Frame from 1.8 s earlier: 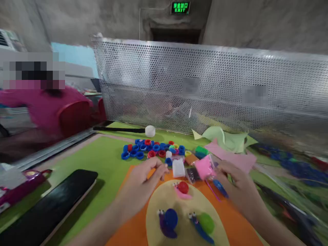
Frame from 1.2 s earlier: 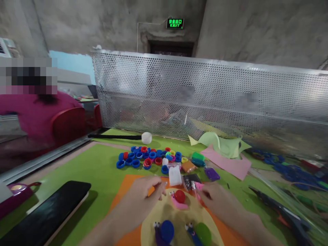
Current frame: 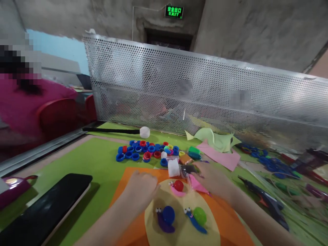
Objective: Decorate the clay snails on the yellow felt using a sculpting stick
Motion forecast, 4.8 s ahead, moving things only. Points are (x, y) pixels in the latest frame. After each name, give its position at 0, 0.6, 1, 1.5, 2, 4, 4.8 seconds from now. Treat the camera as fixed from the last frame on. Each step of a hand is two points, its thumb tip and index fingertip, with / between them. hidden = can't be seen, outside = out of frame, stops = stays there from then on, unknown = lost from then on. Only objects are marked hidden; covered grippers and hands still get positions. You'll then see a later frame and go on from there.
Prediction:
purple clay packet: (207, 166) (207, 166) (206, 165) (206, 163) (206, 162) (206, 173) (206, 173)
left hand: (157, 183)/(152, 190) (159, 187)/(153, 190) (158, 184)/(153, 190) (158, 182)/(154, 193) (160, 182)/(154, 192) (160, 189)/(156, 188) (161, 194)/(158, 188)
right hand: (193, 173)/(193, 167) (174, 162)/(175, 158) (191, 157)/(192, 153) (192, 164)/(191, 160) (202, 162)/(202, 157) unknown

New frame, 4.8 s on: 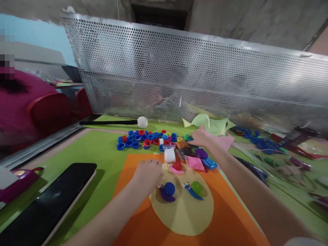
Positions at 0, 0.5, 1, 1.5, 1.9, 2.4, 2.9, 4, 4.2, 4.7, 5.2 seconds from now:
pink clay packet: (195, 163) (195, 163) (195, 163) (195, 163) (195, 163) (195, 163) (195, 163) (190, 162) (182, 160) (172, 158) (177, 166)
green clay packet: (188, 138) (189, 138) (191, 142) (195, 148) (197, 145) (204, 147) stops
left hand: (161, 174)/(158, 170) (162, 175)/(159, 169) (161, 176)/(159, 170) (162, 161)/(160, 160) (176, 171)/(172, 173) (163, 163)/(159, 166) (165, 166)/(160, 169) (172, 167)/(168, 178) (176, 169)/(172, 177) (175, 164)/(170, 174) (186, 173)/(177, 186)

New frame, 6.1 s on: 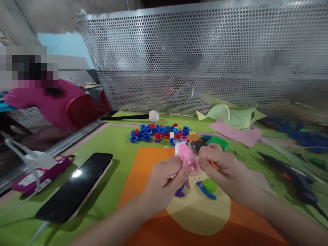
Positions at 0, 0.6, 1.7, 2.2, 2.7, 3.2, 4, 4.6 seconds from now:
pink clay packet: (187, 154) (202, 165) (198, 165) (207, 153) (208, 147) (208, 151) (199, 173) (200, 176)
left hand: (189, 166)/(186, 190) (181, 160)/(179, 172) (184, 163)/(188, 171) (175, 150)/(180, 152) (177, 147)/(184, 152) (182, 155)/(180, 159) (189, 166)/(174, 179) (186, 163)/(183, 177)
right hand: (200, 159)/(215, 172) (198, 169)/(194, 152) (200, 166)/(193, 157) (200, 158)/(201, 142) (201, 153)/(202, 137) (199, 156)/(201, 141) (201, 160)/(194, 170) (193, 160)/(194, 171)

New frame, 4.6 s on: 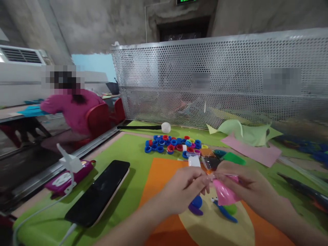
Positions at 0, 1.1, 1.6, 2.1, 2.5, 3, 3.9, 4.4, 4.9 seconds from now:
pink clay packet: (224, 191) (245, 196) (247, 195) (247, 193) (244, 198) (242, 173) (240, 172) stops
left hand: (210, 177)/(207, 191) (211, 175)/(205, 170) (201, 168)/(199, 154) (200, 167)/(198, 157) (200, 166)/(195, 148) (207, 171)/(199, 149) (211, 177)/(202, 155) (211, 179)/(199, 156) (206, 168)/(202, 157)
right hand: (217, 175)/(217, 186) (236, 184)/(233, 179) (240, 179)/(241, 192) (245, 181)/(241, 188) (244, 184)/(237, 190) (245, 174)/(240, 163) (246, 172)/(246, 165) stops

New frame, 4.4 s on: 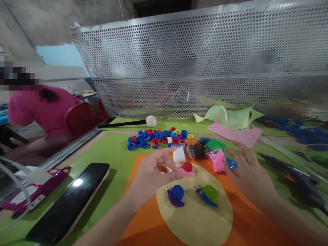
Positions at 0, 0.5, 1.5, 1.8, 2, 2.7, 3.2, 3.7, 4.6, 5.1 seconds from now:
tiny pink clay piece: hidden hidden hidden (194, 184) (197, 189) (200, 194) (200, 197) hidden hidden hidden
left hand: (185, 173)/(176, 149) (180, 162)/(180, 150) (188, 170)/(189, 161) (197, 183)/(195, 169) (200, 188)/(197, 172) (205, 192)/(201, 177) (204, 196)/(200, 177) (205, 198)/(203, 178) (202, 198)/(198, 172) (204, 195)/(199, 172)
right hand: (226, 159)/(225, 151) (225, 161)/(225, 151) (201, 179)/(196, 165) (198, 189)/(194, 182) (199, 193)/(195, 187) (204, 196)/(203, 197) (202, 195)/(203, 196) (203, 193)/(202, 189) (202, 194)/(201, 186) (202, 199)/(202, 192)

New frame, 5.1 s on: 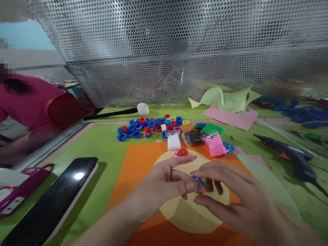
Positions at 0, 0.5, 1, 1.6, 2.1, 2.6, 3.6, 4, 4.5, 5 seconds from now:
left hand: (200, 185)/(194, 159) (202, 186)/(196, 160) (202, 189)/(195, 162) (201, 186)/(192, 159) (201, 191)/(192, 156) (200, 183)/(191, 155) (200, 191)/(191, 155) (201, 188)/(191, 155) (198, 180)/(192, 156) (197, 176)/(192, 156)
right hand: (197, 189)/(198, 182) (201, 188)/(198, 189) (199, 190)/(196, 190) (201, 189)/(197, 189) (201, 190)/(196, 189) (203, 188)/(195, 186) (204, 185)/(195, 183) (205, 184)/(193, 180) (203, 181)/(199, 185) (206, 182)/(196, 183)

